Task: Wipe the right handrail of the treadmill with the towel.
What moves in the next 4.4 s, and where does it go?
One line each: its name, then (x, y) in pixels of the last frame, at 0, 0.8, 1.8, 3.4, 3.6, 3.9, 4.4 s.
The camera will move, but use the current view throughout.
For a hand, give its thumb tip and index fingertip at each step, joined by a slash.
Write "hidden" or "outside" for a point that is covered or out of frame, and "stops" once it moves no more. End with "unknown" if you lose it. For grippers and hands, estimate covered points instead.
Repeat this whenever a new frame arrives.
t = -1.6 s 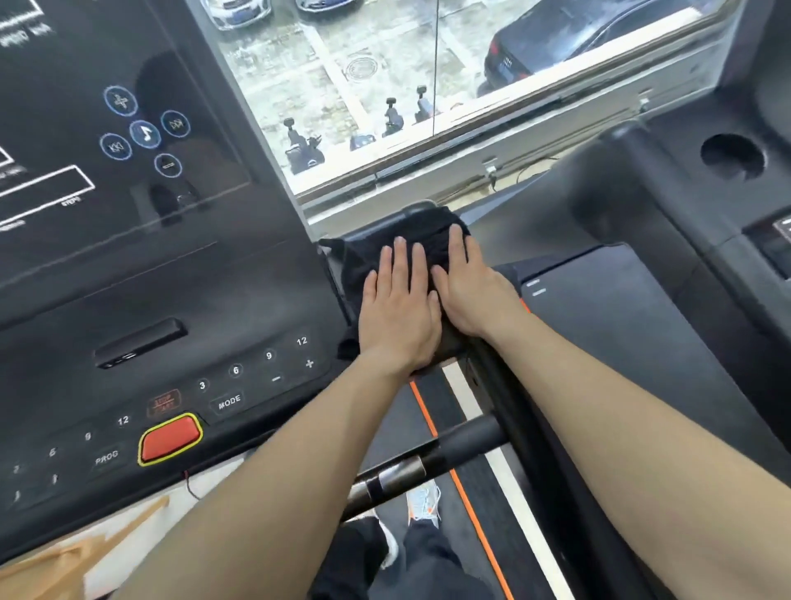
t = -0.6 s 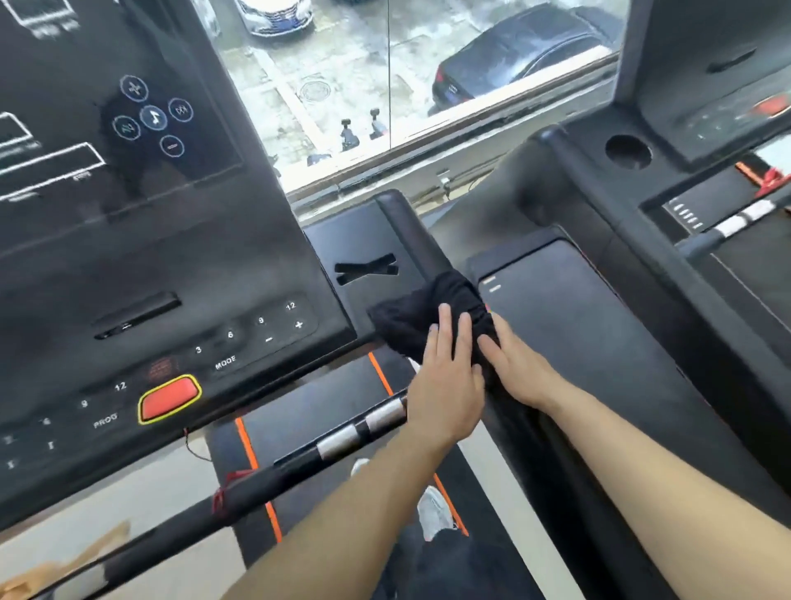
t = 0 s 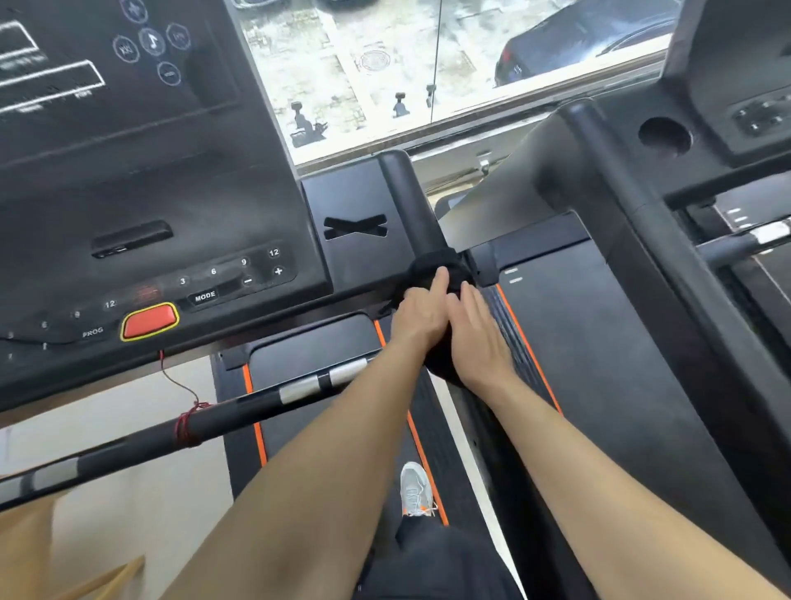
black towel: (442, 297) (455, 319) (469, 356) (511, 473) (484, 411) (470, 372) (553, 575)
left hand: (436, 279)/(427, 283) (440, 293)/(429, 279) (446, 346)/(454, 360) (507, 479)/(488, 469) (487, 416)/(475, 412) (462, 372)/(451, 373) (550, 589)/(530, 559)
right hand: (454, 296)/(462, 281) (469, 315)/(460, 307) (478, 354)/(476, 351) (528, 477)/(523, 472) (500, 400)/(497, 408) (484, 365)/(486, 363) (576, 584)/(566, 574)

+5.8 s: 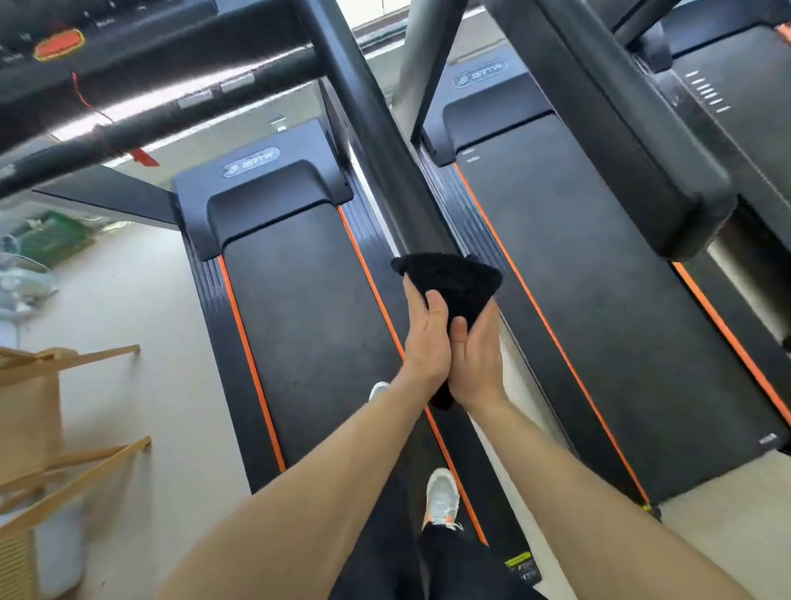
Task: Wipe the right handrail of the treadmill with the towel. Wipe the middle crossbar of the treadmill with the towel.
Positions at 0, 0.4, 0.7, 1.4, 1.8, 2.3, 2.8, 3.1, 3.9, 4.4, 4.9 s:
black towel: (450, 294) (444, 291) (446, 283) (431, 283) (341, 228) (228, 15) (268, 98) (263, 100) (239, 112) (211, 122) (184, 135)
left hand: (428, 284)/(409, 266) (417, 281)/(439, 289) (432, 292)/(420, 287) (416, 282)/(413, 284) (291, 201)/(278, 207) (197, 33)/(180, 47) (254, 112)/(249, 107) (256, 109)/(255, 113) (226, 121)/(219, 113) (205, 127)/(197, 124) (174, 141)/(173, 140)
right hand: (453, 309)/(464, 278) (472, 287)/(467, 267) (467, 256)/(441, 250) (430, 235)/(439, 217) (351, 149)/(356, 150) outside (291, 88)/(287, 86) (291, 91)/(293, 96) (260, 116)/(257, 105) (224, 121)/(227, 119) (192, 134)/(195, 133)

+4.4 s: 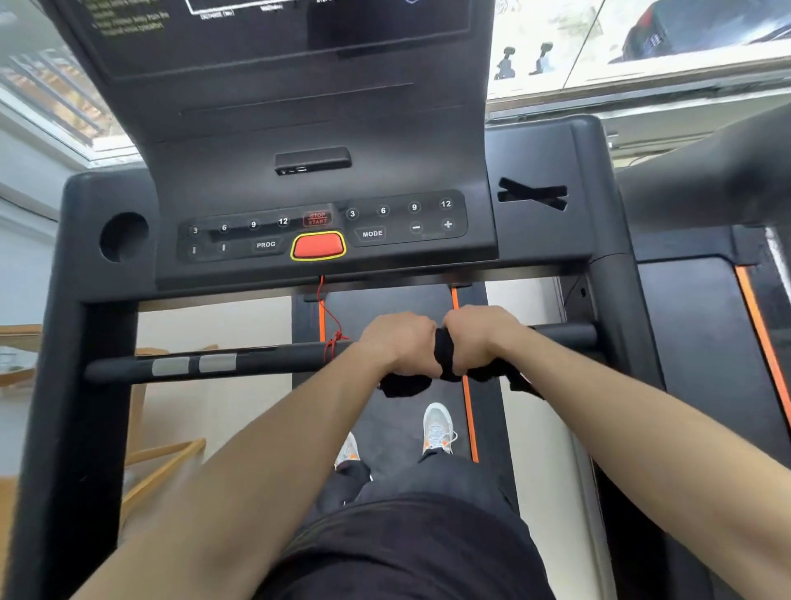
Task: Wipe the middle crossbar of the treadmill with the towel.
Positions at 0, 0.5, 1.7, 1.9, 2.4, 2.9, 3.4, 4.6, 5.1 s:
black towel: (444, 358) (412, 366) (397, 347) (394, 338) (349, 359) (215, 373) (254, 367) (257, 363) (263, 360)
left hand: (439, 368)/(427, 354) (401, 375)/(395, 359) (385, 348)/(382, 340) (373, 359)/(375, 346) (322, 383)/(314, 378) (176, 350)/(173, 353) (241, 385)/(240, 351) (238, 374)/(233, 352) (245, 378)/(242, 360)
right hand: (460, 366)/(460, 354) (424, 376)/(422, 362) (409, 352)/(408, 345) (414, 351)/(406, 345) (379, 382)/(366, 373) (244, 396)/(238, 346) (290, 382)/(275, 357) (280, 373)/(286, 354) (290, 367)/(286, 351)

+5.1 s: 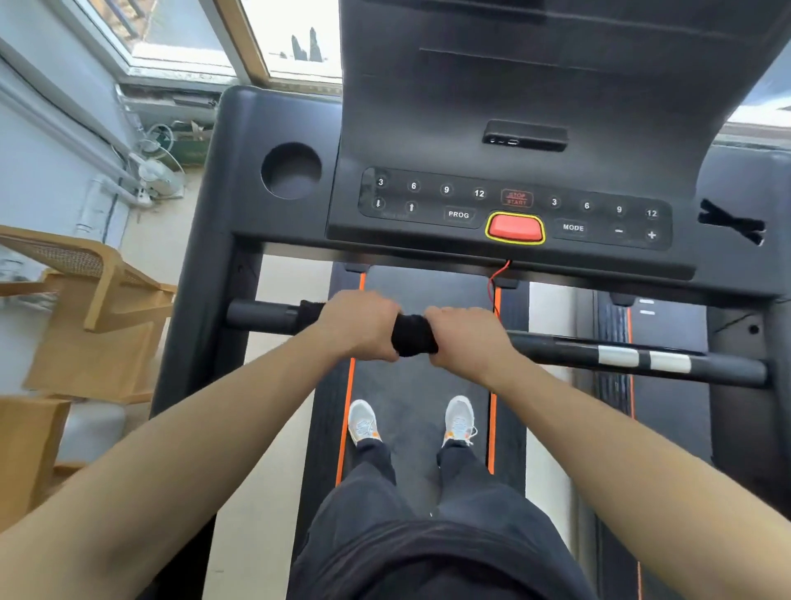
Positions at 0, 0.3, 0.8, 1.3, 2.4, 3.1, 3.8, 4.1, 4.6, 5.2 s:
black towel: (412, 334) (419, 336) (393, 332) (363, 342) (319, 353) (316, 347) (302, 318) (314, 342) (392, 401) outside
left hand: (393, 350)/(388, 329) (400, 341)/(396, 322) (378, 340)/(374, 319) (345, 346)/(336, 325) (303, 349)/(302, 334) (296, 348)/(292, 334) (284, 323)/(293, 315) (286, 365)/(296, 342) (387, 412)/(368, 372) outside
right hand: (438, 346)/(435, 329) (459, 344)/(449, 329) (427, 347)/(421, 331) (382, 348)/(384, 338) (321, 355)/(323, 338) (314, 355)/(320, 339) (324, 356)/(319, 316) (339, 356)/(336, 324) (397, 339)/(391, 332) outside

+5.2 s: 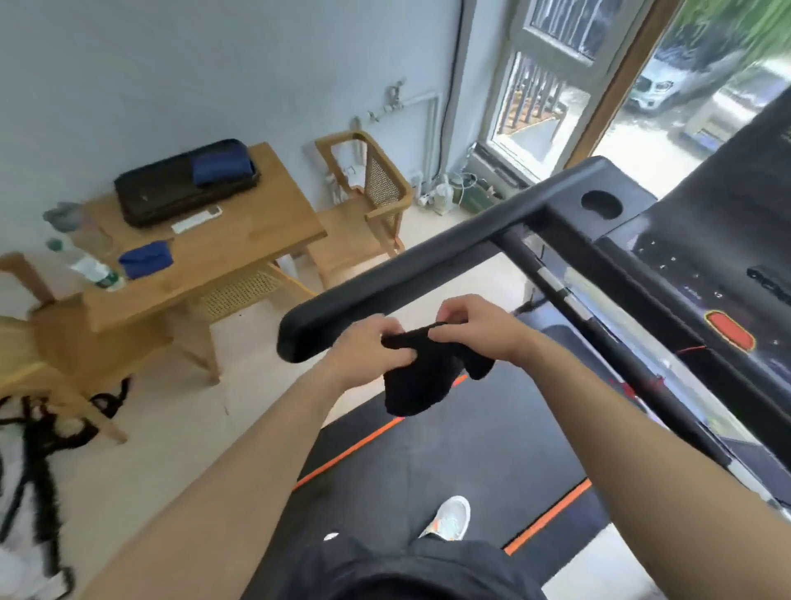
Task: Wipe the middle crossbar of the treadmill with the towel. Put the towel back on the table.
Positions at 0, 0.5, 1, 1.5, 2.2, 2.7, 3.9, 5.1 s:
black towel: (428, 365) (125, 509) outside outside outside outside outside (112, 278)
left hand: (413, 352)/(405, 352) (66, 547)/(41, 551) outside outside outside outside outside (98, 250)/(102, 245)
right hand: (431, 333)/(443, 338) (125, 494)/(148, 470) outside outside outside outside outside (136, 279)/(140, 281)

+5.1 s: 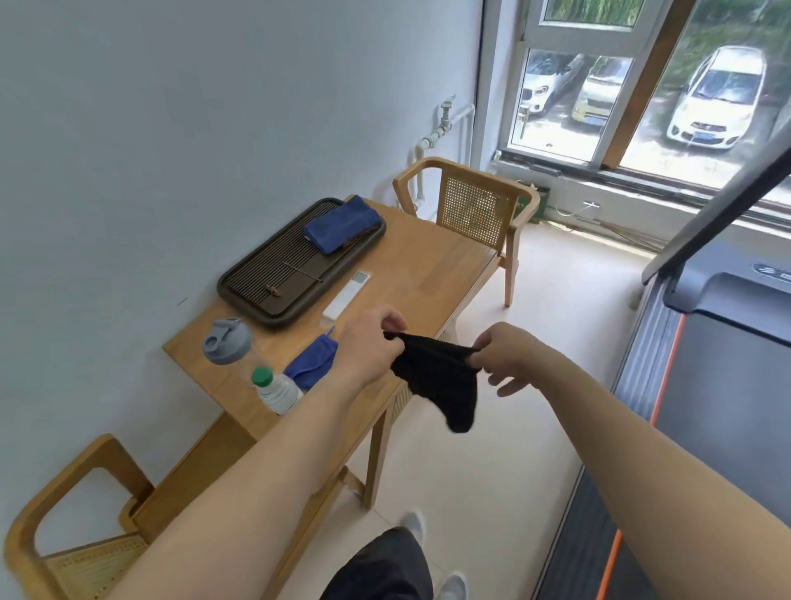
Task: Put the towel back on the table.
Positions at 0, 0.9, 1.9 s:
black towel: (439, 374) (387, 279) (358, 317)
left hand: (398, 340)/(408, 329) (379, 313)/(382, 303) (355, 335)/(346, 323)
right hand: (478, 360)/(474, 364) (426, 288)/(422, 289) (379, 312)/(372, 296)

